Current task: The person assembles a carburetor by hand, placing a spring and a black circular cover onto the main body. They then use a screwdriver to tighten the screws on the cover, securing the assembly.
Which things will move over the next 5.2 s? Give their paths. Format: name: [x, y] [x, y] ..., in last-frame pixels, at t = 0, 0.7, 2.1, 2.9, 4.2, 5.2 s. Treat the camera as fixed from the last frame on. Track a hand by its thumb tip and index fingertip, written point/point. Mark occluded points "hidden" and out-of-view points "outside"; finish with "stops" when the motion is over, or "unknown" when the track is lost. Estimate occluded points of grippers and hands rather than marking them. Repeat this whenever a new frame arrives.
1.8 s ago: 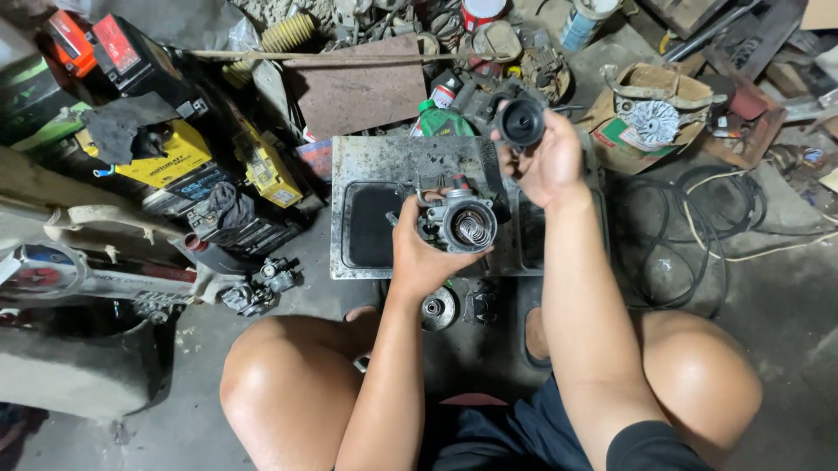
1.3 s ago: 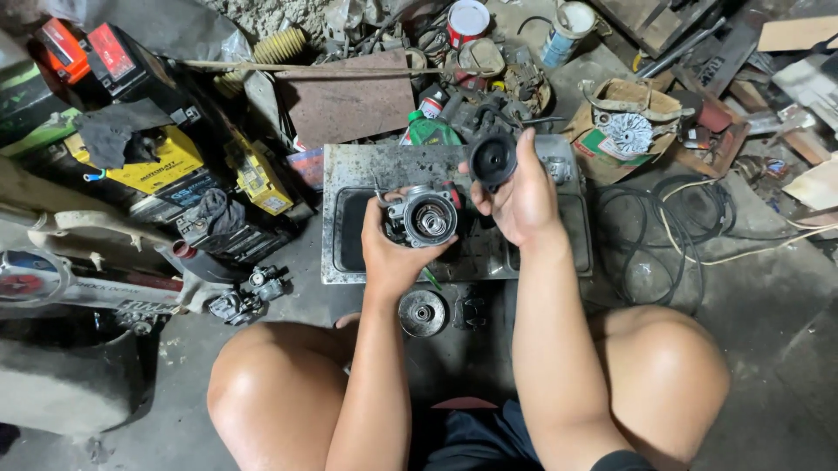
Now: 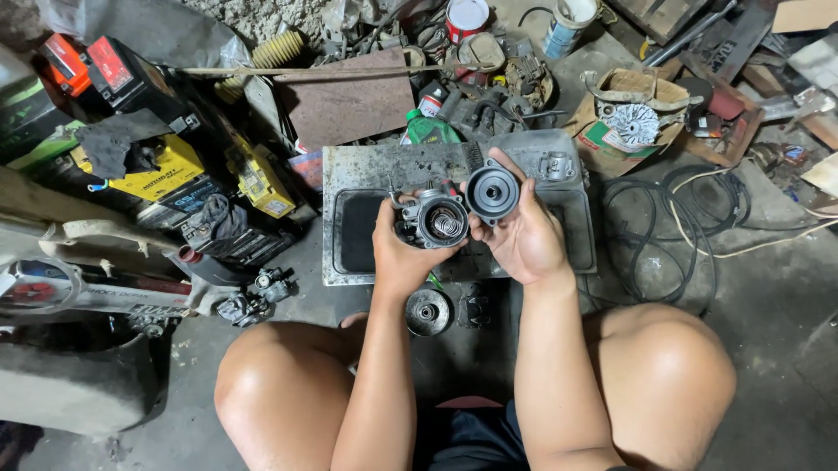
black circular cover: [492, 192] [498, 198] [498, 189] [485, 201] [459, 209] [452, 221]
right hand: [534, 179]/[500, 154] [522, 178]/[494, 163] [527, 190]/[504, 154] [502, 212]/[493, 167] [456, 230]/[446, 191] [452, 235]/[442, 218]

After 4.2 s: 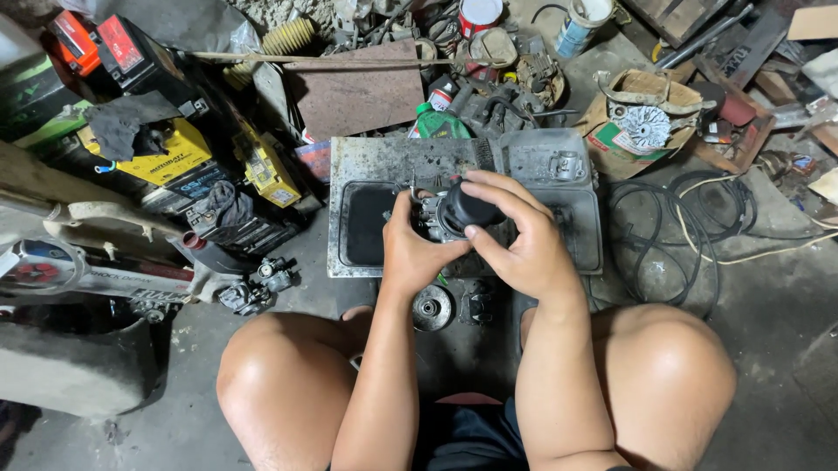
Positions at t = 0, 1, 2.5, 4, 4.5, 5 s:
metal carburetor body: [440, 216] [438, 217] [437, 219] [448, 219] [455, 218] [457, 219]
black circular cover: [473, 207] [464, 219] [462, 223] [469, 232] stops
left hand: [472, 239]/[430, 199] [473, 241]/[431, 198] [474, 242]/[426, 196] [487, 249]/[437, 204] [495, 245]/[448, 201] [497, 249]/[453, 205]
right hand: [468, 228]/[460, 188] [463, 233]/[454, 215] [462, 231]/[451, 218] [467, 237]/[459, 180] stops

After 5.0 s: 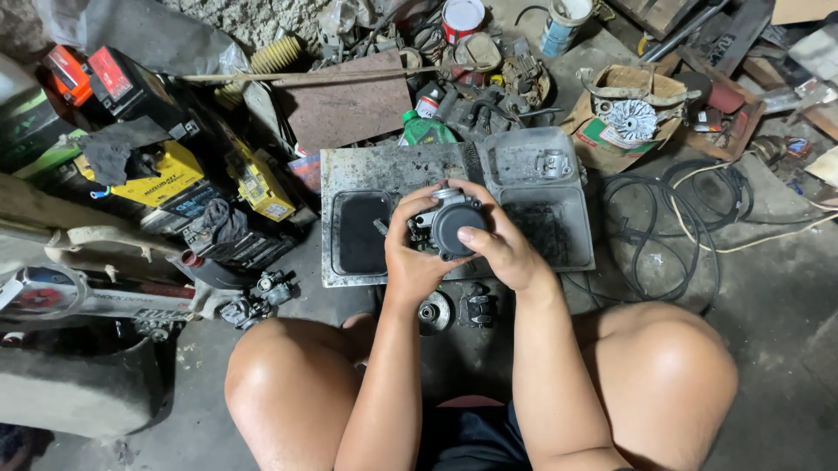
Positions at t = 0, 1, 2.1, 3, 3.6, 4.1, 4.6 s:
metal carburetor body: [441, 218] [450, 216] [459, 207] [456, 208] [460, 204] [443, 202] [439, 200]
black circular cover: [460, 230] [476, 222] [476, 219] [465, 226] [464, 228] [449, 224] [444, 219]
left hand: [482, 245]/[436, 205] [402, 225]/[444, 180] [433, 207]/[436, 191] [447, 212]/[423, 178] [461, 245]/[409, 195] [446, 229]/[410, 213] [435, 215]/[407, 208]
right hand: [457, 229]/[448, 176] [481, 223]/[464, 178] [480, 218]/[473, 174] [464, 227]/[471, 167] [463, 234]/[474, 150] [450, 230]/[453, 155] [444, 225]/[449, 160]

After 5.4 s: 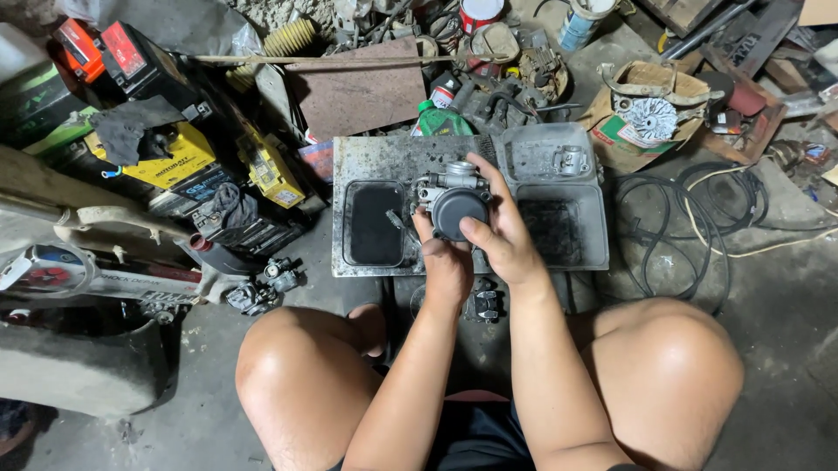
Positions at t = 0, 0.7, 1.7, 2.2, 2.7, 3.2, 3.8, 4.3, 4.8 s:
metal carburetor body: [453, 195] [451, 195] [438, 196] [428, 193] [437, 197] [430, 199] [391, 197] [400, 196] [434, 196]
black circular cover: [460, 215] [454, 217] [433, 213] [420, 208] [428, 211] [416, 216] [378, 211] [393, 210] [429, 213]
left hand: [423, 259]/[434, 201] [451, 225]/[430, 200] [427, 215]/[428, 200] [411, 203]/[421, 189] [414, 209]/[431, 190] [403, 213]/[417, 194] [363, 209]/[379, 195] [379, 210]/[391, 197] [425, 213]/[415, 199]
right hand: [461, 222]/[471, 153] [457, 219]/[468, 148] [441, 227]/[460, 165] [463, 198]/[460, 177] [474, 196]/[470, 175] [479, 192]/[473, 178] [441, 204]/[436, 188] [449, 204]/[447, 187] [522, 210]/[528, 204]

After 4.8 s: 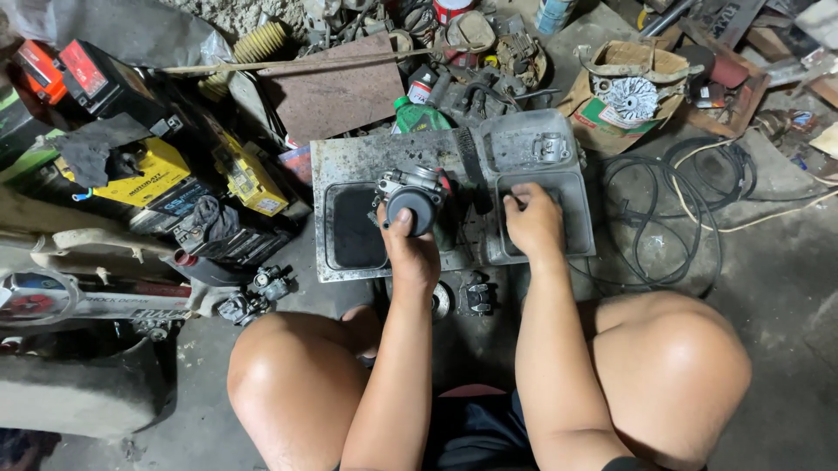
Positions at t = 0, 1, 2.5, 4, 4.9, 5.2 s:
metal carburetor body: [414, 194] [423, 192] [407, 195] [424, 199] [443, 196] [445, 195]
black circular cover: [410, 212] [419, 208] [409, 214] [433, 219] [447, 216] [448, 214]
left hand: [405, 212]/[395, 198] [415, 206]/[402, 196] [408, 212]/[389, 196] [435, 216]/[403, 194] [451, 215]/[421, 195] [448, 213]/[419, 192]
right hand: [507, 201]/[514, 195] [511, 234]/[514, 226] [451, 209]/[447, 194] [470, 197]/[456, 192] [533, 186]/[533, 177] [523, 202]/[524, 194]

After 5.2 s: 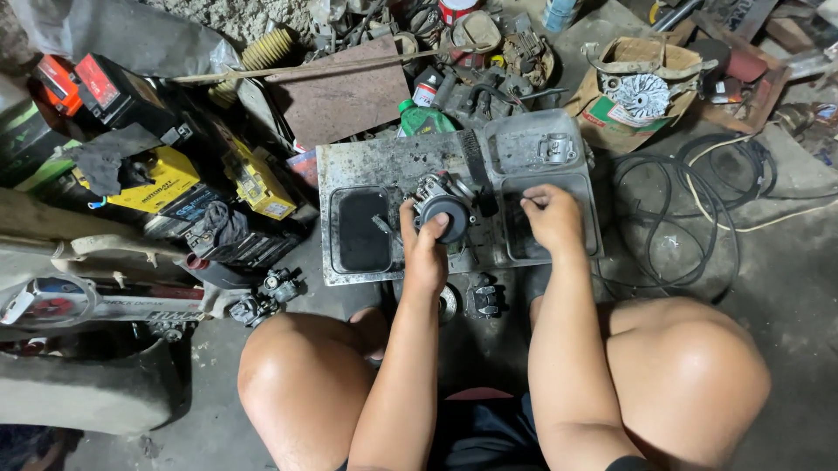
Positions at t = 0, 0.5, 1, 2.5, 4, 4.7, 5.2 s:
metal carburetor body: [443, 200] [442, 200] [437, 200] [415, 207] [415, 199] stops
black circular cover: [445, 220] [446, 221] [441, 221] hidden [422, 220] [415, 213] [428, 211]
small metal screw: hidden hidden hidden [438, 226] [445, 215] [444, 208] hidden
left hand: [445, 218]/[417, 198] [445, 220]/[418, 199] [439, 220]/[412, 202] [449, 228]/[392, 199] [407, 218]/[398, 198] [409, 210]/[402, 197] [422, 211]/[393, 208]
right hand: [524, 205]/[525, 197] [518, 215]/[516, 197] [516, 214]/[519, 201] [440, 231]/[440, 224] [417, 255]/[409, 192] [430, 223]/[427, 199] [449, 204]/[445, 199]

